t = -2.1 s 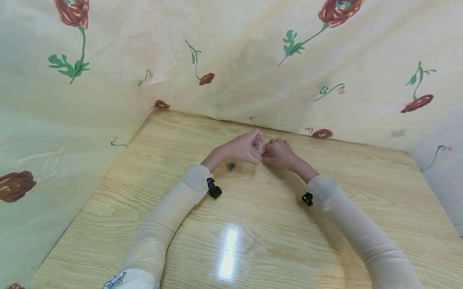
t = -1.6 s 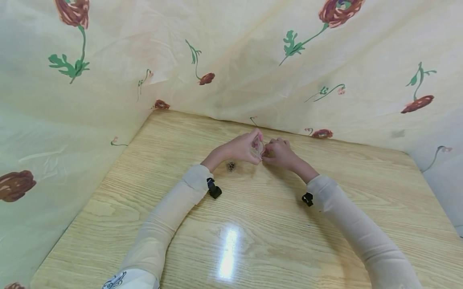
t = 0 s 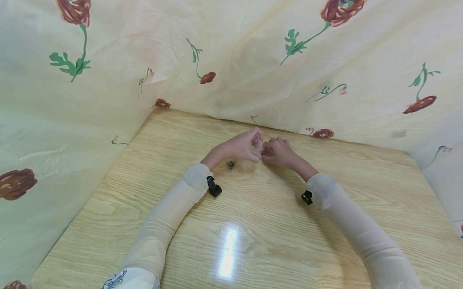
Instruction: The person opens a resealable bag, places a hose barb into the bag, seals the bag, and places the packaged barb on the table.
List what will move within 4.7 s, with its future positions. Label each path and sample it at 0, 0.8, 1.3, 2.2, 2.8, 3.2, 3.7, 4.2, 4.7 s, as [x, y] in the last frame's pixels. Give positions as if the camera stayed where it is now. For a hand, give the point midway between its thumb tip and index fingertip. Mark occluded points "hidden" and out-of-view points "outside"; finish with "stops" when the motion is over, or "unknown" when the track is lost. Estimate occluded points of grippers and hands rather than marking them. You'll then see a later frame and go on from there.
small metal hose barb: hidden [263, 156] [265, 153] [265, 141] [258, 143] hidden hidden hidden hidden
right hand: [270, 156] [272, 158] [273, 154] [275, 141] [267, 144] [267, 144] [270, 144] [274, 148] [274, 153]

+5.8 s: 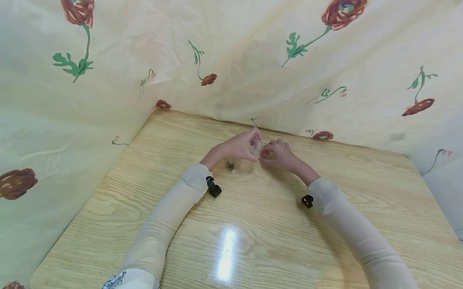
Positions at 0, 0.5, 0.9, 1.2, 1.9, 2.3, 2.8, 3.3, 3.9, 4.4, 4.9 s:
small metal hose barb: hidden hidden hidden hidden [262, 160] [263, 158] [265, 155] [269, 145] [269, 141] [264, 144] [258, 147]
right hand: [269, 159] [268, 160] [269, 160] [268, 160] [270, 162] [272, 159] [274, 154] [277, 145] [278, 142] [273, 145] [268, 149]

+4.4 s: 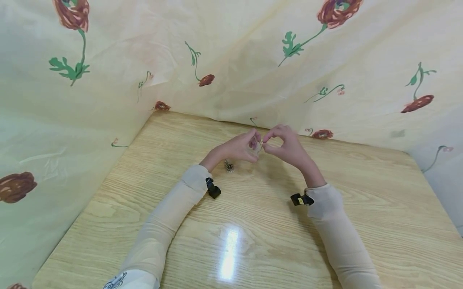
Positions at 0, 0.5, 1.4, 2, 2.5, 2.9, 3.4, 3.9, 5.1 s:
clear resealable bag with small metal parts: [239, 161] [239, 162] [240, 162] [240, 161] [240, 158] [240, 157] [247, 151] [254, 150] [259, 151]
left hand: [267, 150] [267, 151] [268, 150] [266, 149] [263, 142] [264, 142] [258, 134] [253, 130] [272, 139]
right hand: [272, 145] [266, 148] [267, 148] [267, 148] [266, 150] [268, 147] [276, 141] [281, 139] [274, 140]

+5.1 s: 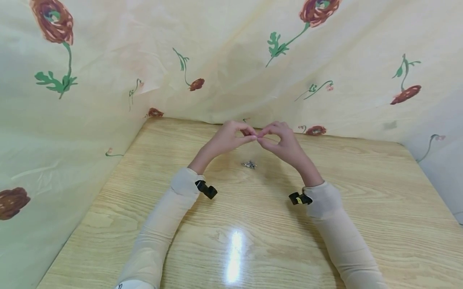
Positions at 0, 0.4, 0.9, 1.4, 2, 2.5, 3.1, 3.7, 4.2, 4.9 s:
left hand: [264, 138] [264, 138] [264, 138] [262, 138] [256, 135] [253, 131] [251, 131] [250, 131] [261, 134] [264, 136]

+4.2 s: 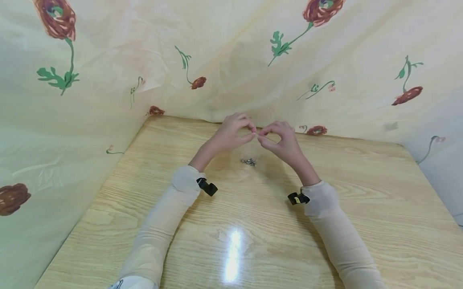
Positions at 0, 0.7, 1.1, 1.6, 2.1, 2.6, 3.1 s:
left hand: [262, 134] [266, 136] [259, 132] [251, 127] [247, 125] [247, 125] [252, 127]
right hand: [268, 137] [269, 139] [270, 139] [274, 136] [278, 135] [280, 134] [287, 136]

